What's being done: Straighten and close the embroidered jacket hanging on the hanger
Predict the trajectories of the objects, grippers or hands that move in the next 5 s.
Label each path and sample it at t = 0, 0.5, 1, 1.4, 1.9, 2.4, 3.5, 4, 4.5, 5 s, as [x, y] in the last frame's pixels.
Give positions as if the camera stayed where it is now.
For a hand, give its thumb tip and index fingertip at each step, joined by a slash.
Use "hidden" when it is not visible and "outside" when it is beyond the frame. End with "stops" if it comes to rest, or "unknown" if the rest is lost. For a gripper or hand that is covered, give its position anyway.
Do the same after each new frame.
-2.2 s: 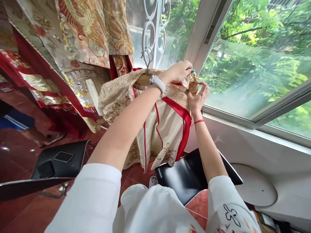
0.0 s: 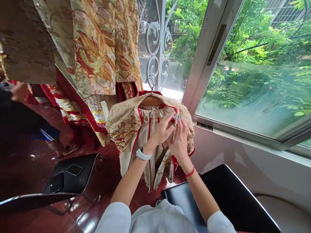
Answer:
cream and gold embroidered jacket with red trim: [150, 121] [153, 117] [151, 117] [151, 120] [152, 125] [150, 127] [150, 132] [150, 129] [151, 126] [152, 123]
left hand: [170, 124]/[172, 111] [124, 105]/[127, 101] [115, 104]/[121, 108] [110, 114]/[110, 117] [111, 124]/[113, 124] [108, 131]/[108, 133] [146, 157]/[147, 154] [146, 150]/[142, 147] [110, 110]/[112, 112] [108, 113]/[110, 116]
right hand: [169, 134]/[177, 118] [185, 100]/[181, 100] [185, 109]/[182, 106] [190, 113]/[188, 117] [183, 122]/[183, 123] [183, 123]/[184, 124] [161, 151]/[159, 154] [163, 147]/[165, 149] [187, 108]/[186, 113] [189, 112]/[187, 114]

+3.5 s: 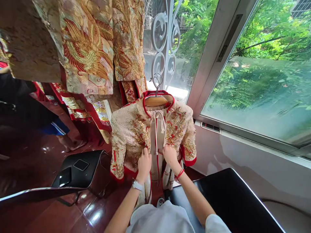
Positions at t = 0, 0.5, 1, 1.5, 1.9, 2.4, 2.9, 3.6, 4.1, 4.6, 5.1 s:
cream and gold embroidered jacket with red trim: [155, 133] [155, 130] [155, 127] [157, 124] [155, 124] [155, 127] [155, 129] [155, 126] stops
left hand: [150, 159]/[151, 156] [150, 151]/[146, 148] [115, 110]/[117, 113] [112, 113]/[114, 117] [133, 158]/[132, 160] [143, 160]/[145, 160] [155, 154]/[156, 151] [133, 151]/[135, 151] [111, 111]/[113, 115] unknown
right hand: [165, 154]/[163, 156] [168, 149]/[169, 151] [194, 110]/[192, 115] [196, 114]/[194, 115] [184, 147]/[184, 149] [177, 159]/[177, 163] [161, 155]/[162, 156] [178, 146]/[178, 147] [191, 108]/[190, 112] [195, 122]/[195, 119] [187, 152]/[186, 153]

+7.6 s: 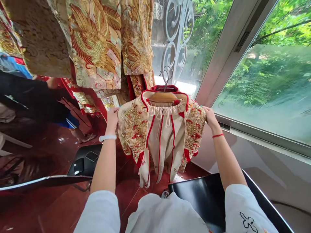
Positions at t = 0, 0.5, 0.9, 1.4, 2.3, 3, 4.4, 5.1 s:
left hand: [120, 107]/[121, 110] [140, 149]/[139, 147] [160, 156]/[162, 150] [156, 141]/[153, 140] [159, 121]/[160, 119] [125, 115]/[125, 113] [161, 155]/[161, 149] [147, 161]/[147, 157]
right hand: [201, 107]/[199, 110] [191, 147]/[190, 148] [170, 154]/[167, 154] [174, 136]/[179, 139] [169, 121]/[168, 122] [203, 103]/[200, 105] [168, 156]/[167, 157] [176, 157]/[173, 154]

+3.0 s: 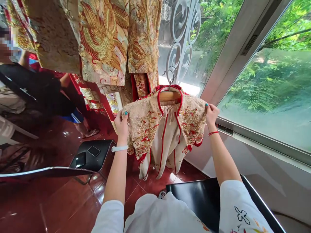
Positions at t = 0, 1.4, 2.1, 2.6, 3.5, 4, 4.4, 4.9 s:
left hand: [127, 113]/[127, 111] [160, 155]/[160, 149] [146, 160]/[146, 156] [151, 154]/[152, 155] [143, 157]/[143, 153] [158, 159]/[162, 156] [160, 157]/[161, 153] unknown
right hand: [205, 105]/[202, 107] [167, 156]/[166, 157] [175, 158]/[172, 155] [175, 163]/[172, 162] [174, 157]/[179, 152] [167, 158]/[167, 162] [167, 154]/[167, 158] [153, 146]/[153, 142]

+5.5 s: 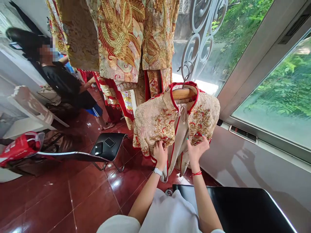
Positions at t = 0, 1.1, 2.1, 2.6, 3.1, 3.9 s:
cream and gold embroidered jacket with red trim: [176, 122] [180, 124] [176, 121] [175, 125] [174, 127] [168, 121]
left hand: [164, 147]/[163, 143] [172, 151]/[173, 143] [151, 156]/[148, 156] [151, 173]/[147, 176] unknown
right hand: [187, 140]/[196, 136] [179, 149]/[181, 154] [194, 161]/[197, 160] unknown

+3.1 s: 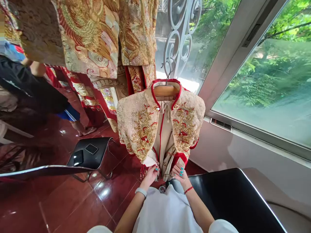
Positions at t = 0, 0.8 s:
cream and gold embroidered jacket with red trim: [162, 124] [155, 119]
right hand: [173, 169]/[176, 169] [166, 170]/[166, 167]

